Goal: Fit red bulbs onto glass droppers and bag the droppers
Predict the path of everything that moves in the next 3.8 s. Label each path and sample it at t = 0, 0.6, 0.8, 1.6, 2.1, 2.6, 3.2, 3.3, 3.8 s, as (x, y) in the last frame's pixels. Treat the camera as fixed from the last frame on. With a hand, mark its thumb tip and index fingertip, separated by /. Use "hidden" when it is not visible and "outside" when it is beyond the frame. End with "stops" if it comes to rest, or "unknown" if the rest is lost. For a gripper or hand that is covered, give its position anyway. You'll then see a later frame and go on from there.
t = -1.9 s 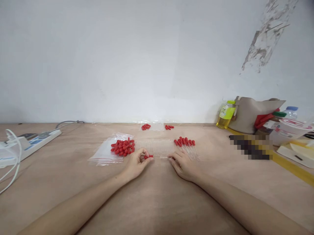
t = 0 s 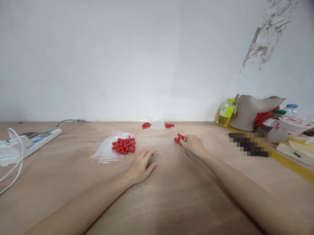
red rubber bulb: hidden hidden hidden (127, 140) (154, 159) (155, 159) (156, 159) (155, 158) (157, 164)
clear glass dropper tube: hidden hidden hidden (175, 137) (172, 151) (168, 157) (166, 159) (166, 159) (166, 162)
left hand: (155, 163)/(157, 153) (155, 163)/(157, 155) (154, 162)/(154, 157) (133, 150)/(133, 151) (148, 160)/(150, 160) (156, 160)/(159, 161) (158, 161)/(160, 162) (157, 160)/(159, 162) (160, 166)/(162, 168)
right hand: (182, 140)/(185, 146) (179, 142)/(185, 147) (175, 142)/(179, 148) (176, 140)/(177, 143) (178, 153)/(174, 153) (172, 159)/(169, 158) (170, 161)/(165, 161) (169, 162)/(165, 161) (170, 162)/(167, 164)

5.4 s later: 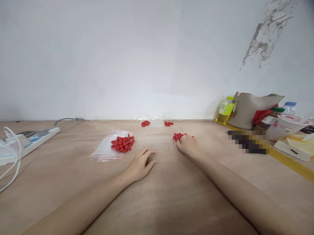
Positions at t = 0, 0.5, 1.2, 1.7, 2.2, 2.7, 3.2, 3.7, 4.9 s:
red rubber bulb: hidden hidden hidden hidden hidden (150, 155) (151, 160) (150, 162) (187, 140)
clear glass dropper tube: hidden hidden hidden (164, 152) (162, 152) (160, 155) (160, 158) (160, 161) hidden
left hand: (154, 161)/(157, 154) (154, 161)/(157, 157) (152, 157)/(153, 155) (131, 132)/(125, 135) unknown
right hand: (180, 140)/(182, 143) (175, 141)/(181, 143) (173, 141)/(174, 142) (168, 153)/(167, 156) (168, 155)/(165, 155) (165, 156)/(164, 157) (165, 158)/(163, 161) (163, 160)/(162, 165) (183, 142)/(186, 148)

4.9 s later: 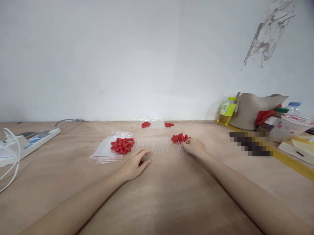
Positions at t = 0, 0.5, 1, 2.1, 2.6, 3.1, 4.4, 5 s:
red rubber bulb: hidden hidden hidden (133, 128) (150, 158) (153, 156) (155, 160) (181, 136)
clear glass dropper tube: hidden hidden hidden (166, 153) (165, 154) (163, 157) (162, 160) hidden
left hand: (149, 161)/(152, 154) (149, 161)/(152, 158) (148, 159)/(149, 160) (138, 128)/(141, 123) (152, 160)/(149, 161) (154, 159)/(157, 155) (155, 162)/(159, 160) (153, 162)/(157, 161)
right hand: (184, 143)/(187, 150) (181, 141)/(186, 145) (172, 144)/(173, 145) (172, 157)/(167, 156) (170, 156)/(167, 157) (168, 158)/(164, 159) (162, 161)/(163, 164) (180, 138)/(183, 141)

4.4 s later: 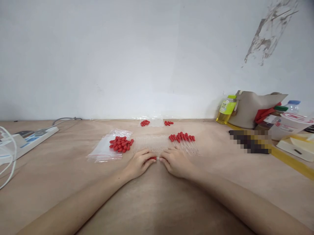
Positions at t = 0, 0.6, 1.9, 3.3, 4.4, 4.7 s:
red rubber bulb: (154, 159) (180, 135) hidden hidden hidden hidden
red rubber bulb: hidden hidden hidden (147, 157) (153, 162) (153, 163)
clear glass dropper tube: hidden hidden (169, 136) (164, 155) (162, 160) (162, 163)
left hand: (154, 160)/(158, 159) (152, 161)/(156, 160) (142, 149)/(142, 149) (152, 158)/(149, 157) (155, 162)/(157, 165) (156, 164)/(156, 166)
right hand: (161, 160)/(162, 162) (180, 136)/(182, 139) (170, 140)/(172, 144) (169, 157)/(165, 157) (167, 159)/(162, 161) (166, 161)/(164, 163)

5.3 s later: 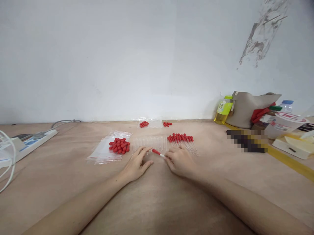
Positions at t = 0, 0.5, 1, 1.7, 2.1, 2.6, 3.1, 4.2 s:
red rubber bulb: (156, 151) (174, 137) hidden hidden hidden hidden hidden hidden
clear glass dropper tube: hidden hidden hidden (162, 143) (163, 156) (163, 156) (164, 155) (160, 161)
left hand: (152, 160)/(154, 149) (151, 162)/(150, 163) (152, 162)/(149, 165) (149, 157)/(150, 155) (127, 136)/(122, 137) (126, 137)/(123, 137) (146, 156)/(146, 156) (152, 162)/(155, 163)
right hand: (166, 157)/(168, 160) (173, 139)/(176, 144) (166, 142)/(171, 146) (166, 146)/(167, 148) (170, 158)/(169, 160) (170, 159)/(169, 160) (171, 157)/(169, 158) (166, 162)/(162, 162)

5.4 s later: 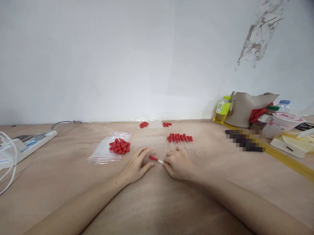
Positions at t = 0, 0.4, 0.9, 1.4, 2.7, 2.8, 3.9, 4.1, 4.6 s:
red rubber bulb: (154, 159) (170, 136) (170, 137) hidden hidden hidden hidden hidden hidden
red rubber bulb: hidden hidden hidden hidden (122, 142) (127, 141) (151, 158) (151, 159) (152, 164)
clear glass dropper tube: hidden hidden hidden hidden (169, 150) (168, 150) (161, 159) (160, 159) (160, 163)
left hand: (152, 162)/(154, 151) (149, 162)/(151, 151) (149, 162)/(151, 153) (150, 162)/(152, 154) (124, 145)/(124, 148) (127, 143)/(128, 145) (152, 159)/(155, 159) (153, 161)/(155, 162) (154, 165)/(155, 167)
right hand: (164, 162)/(168, 166) (171, 139)/(173, 145) (170, 140)/(173, 143) (166, 141)/(168, 143) (173, 153)/(168, 151) (172, 153)/(169, 153) (167, 160)/(165, 162) (166, 160)/(164, 163) (164, 162)/(164, 165)

